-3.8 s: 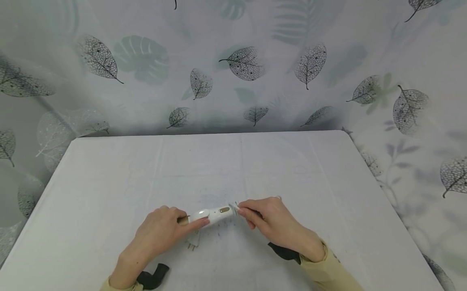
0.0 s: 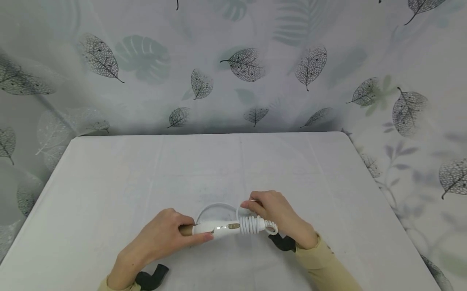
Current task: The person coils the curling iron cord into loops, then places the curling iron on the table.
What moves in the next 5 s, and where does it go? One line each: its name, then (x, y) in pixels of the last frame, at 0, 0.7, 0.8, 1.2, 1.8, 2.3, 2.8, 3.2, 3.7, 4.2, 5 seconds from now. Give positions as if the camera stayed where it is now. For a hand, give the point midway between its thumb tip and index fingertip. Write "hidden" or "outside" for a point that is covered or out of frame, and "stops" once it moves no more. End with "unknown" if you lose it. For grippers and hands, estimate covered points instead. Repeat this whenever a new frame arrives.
white curling iron with cord: (225, 227) (224, 232) (224, 232) (220, 222) (216, 215) (215, 211) (210, 194) (209, 192) (207, 189) (203, 185) (211, 196)
left hand: (199, 240) (203, 243) (203, 243) (202, 234) (199, 229) (198, 225) (190, 215) (189, 214) (185, 211) (185, 210) (189, 216)
right hand: (251, 210) (248, 214) (247, 215) (244, 216) (242, 223) (240, 223) (236, 209) (235, 216) (235, 210) (239, 208) (243, 207)

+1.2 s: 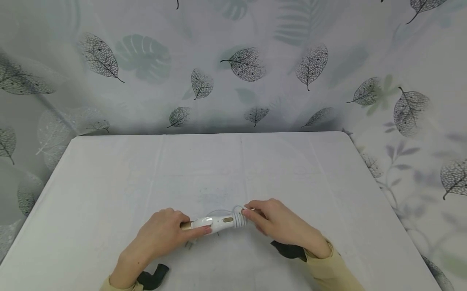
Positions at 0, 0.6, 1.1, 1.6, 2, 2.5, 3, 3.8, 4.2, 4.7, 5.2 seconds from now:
white curling iron with cord: (220, 222) (216, 215) (215, 212) (210, 195) (210, 192) (207, 189) (203, 186) (211, 196) (213, 200) (219, 210) (224, 231)
left hand: (202, 234) (199, 229) (198, 225) (190, 216) (189, 214) (185, 212) (185, 210) (190, 216) (188, 220) (198, 226) (197, 244)
right hand: (244, 217) (242, 224) (241, 224) (237, 209) (236, 217) (235, 211) (240, 208) (243, 207) (246, 204) (248, 207) (249, 212)

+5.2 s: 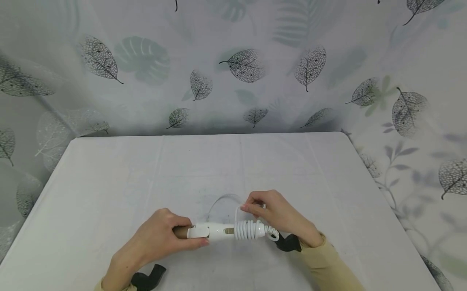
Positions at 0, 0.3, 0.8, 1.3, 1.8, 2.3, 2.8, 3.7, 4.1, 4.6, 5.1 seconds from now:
white curling iron with cord: (223, 231) (223, 233) (221, 228) (218, 220) (214, 211) (209, 199) (206, 192) (199, 186) (204, 191) (214, 207) (220, 221)
left hand: (196, 244) (198, 245) (198, 242) (199, 231) (194, 227) (188, 219) (185, 215) (176, 210) (182, 215) (192, 224) (196, 235)
right hand: (248, 213) (247, 211) (245, 212) (239, 218) (234, 221) (232, 216) (232, 220) (234, 210) (238, 210) (246, 208) (243, 207)

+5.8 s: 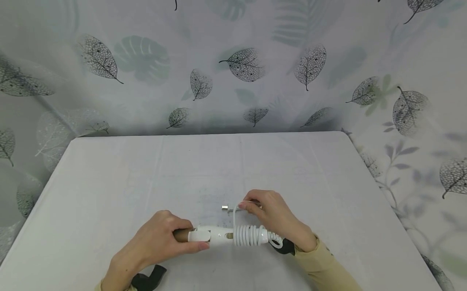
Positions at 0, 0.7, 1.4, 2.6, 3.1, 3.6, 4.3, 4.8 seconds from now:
white curling iron with cord: (223, 236) (225, 238) (221, 226) (211, 196) (201, 186) (204, 190) (210, 197) (216, 207)
left hand: (201, 247) (201, 248) (202, 237) (190, 217) (179, 209) (182, 212) (189, 217) (193, 225)
right hand: (243, 209) (245, 206) (242, 209) (236, 214) (234, 217) (236, 210) (239, 208) (247, 204)

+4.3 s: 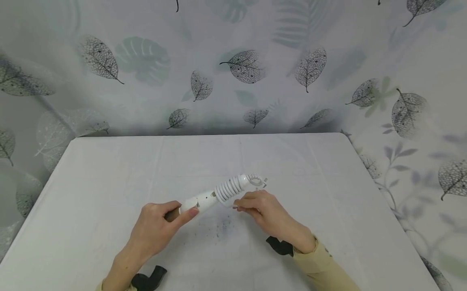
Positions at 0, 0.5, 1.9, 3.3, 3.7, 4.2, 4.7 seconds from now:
white curling iron with cord: (210, 197) (216, 208) (226, 233) (218, 215) (216, 209) (212, 200) (207, 194)
left hand: (189, 217) (194, 226) (205, 245) (199, 228) (197, 225) (191, 221) (186, 217)
right hand: (240, 208) (248, 205) (249, 205) (235, 220) (233, 221) (231, 214) (232, 215)

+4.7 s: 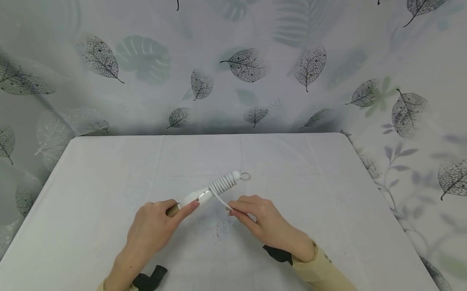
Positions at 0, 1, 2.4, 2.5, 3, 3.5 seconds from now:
white curling iron with cord: (207, 193) (216, 205) (227, 246) (228, 246) (227, 235) (229, 235)
left hand: (186, 216) (192, 224) (205, 255) (207, 254) (209, 245) (213, 242)
right hand: (231, 214) (234, 215) (241, 227) (242, 227) (238, 224) (246, 218)

